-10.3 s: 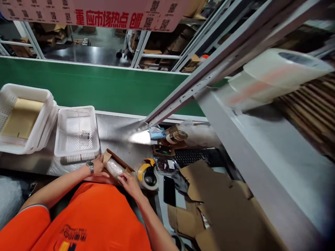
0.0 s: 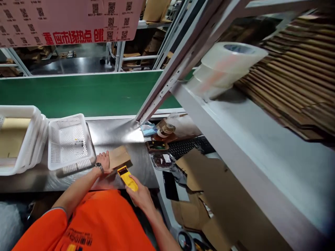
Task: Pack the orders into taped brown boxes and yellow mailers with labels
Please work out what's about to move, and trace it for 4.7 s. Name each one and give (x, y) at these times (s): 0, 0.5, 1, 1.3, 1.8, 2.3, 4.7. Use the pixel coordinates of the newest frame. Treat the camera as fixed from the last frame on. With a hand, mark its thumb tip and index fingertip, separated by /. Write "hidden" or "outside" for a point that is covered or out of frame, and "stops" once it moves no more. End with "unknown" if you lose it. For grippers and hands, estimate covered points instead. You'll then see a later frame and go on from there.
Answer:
small brown cardboard box: (117, 158) (118, 151) (120, 154) (119, 156) (117, 158) (116, 158) (105, 171)
yellow tape dispenser: (128, 180) (120, 157) (120, 157) (123, 168) (136, 176) (137, 174) (137, 165)
white shipping label: (75, 143) (75, 143) (75, 143) (75, 143) (75, 143) (75, 143) (104, 159)
left hand: (113, 170)/(107, 152) (110, 163)/(108, 148) (114, 168)/(110, 150) (113, 171)/(110, 151) (115, 171)/(110, 151) (115, 170)/(109, 152) (109, 165)/(108, 165)
right hand: (126, 183)/(127, 173) (119, 163)/(120, 154) (117, 157)/(118, 151) (122, 170)/(123, 162) (132, 170)/(130, 165) (131, 171)/(131, 167) (106, 169)/(105, 166)

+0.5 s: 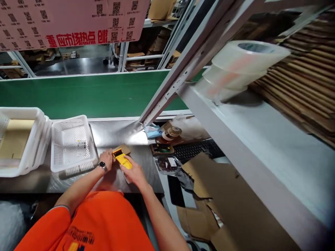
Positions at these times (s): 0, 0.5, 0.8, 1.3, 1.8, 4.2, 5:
small brown cardboard box: (121, 154) (123, 158) (122, 160) (120, 162) (119, 161) (108, 176) (108, 176)
yellow tape dispenser: (124, 161) (123, 160) (126, 172) (139, 181) (140, 179) (140, 169) (140, 169)
white shipping label: (77, 145) (77, 145) (77, 145) (77, 145) (77, 145) (106, 163) (127, 185)
left hand: (113, 166)/(111, 150) (117, 171)/(113, 153) (116, 174)/(112, 153) (118, 174)/(112, 154) (118, 173)/(112, 155) (112, 169)/(111, 169) unknown
right hand: (122, 166)/(123, 158) (120, 161)/(121, 154) (125, 174)/(126, 165) (135, 174)/(133, 169) (135, 175)/(134, 170) (109, 173)/(107, 170) (131, 197)/(126, 191)

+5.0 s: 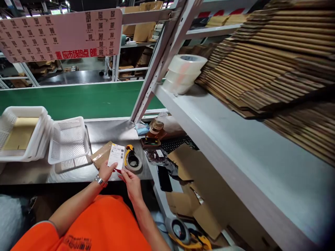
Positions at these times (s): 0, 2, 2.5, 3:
small brown cardboard box: (102, 155) (102, 155) (103, 145) (109, 146)
white shipping label: (116, 156) (113, 154) (105, 153) (109, 155)
right hand: (121, 169)/(118, 169) (116, 156)/(119, 159) (111, 157)/(113, 159) unknown

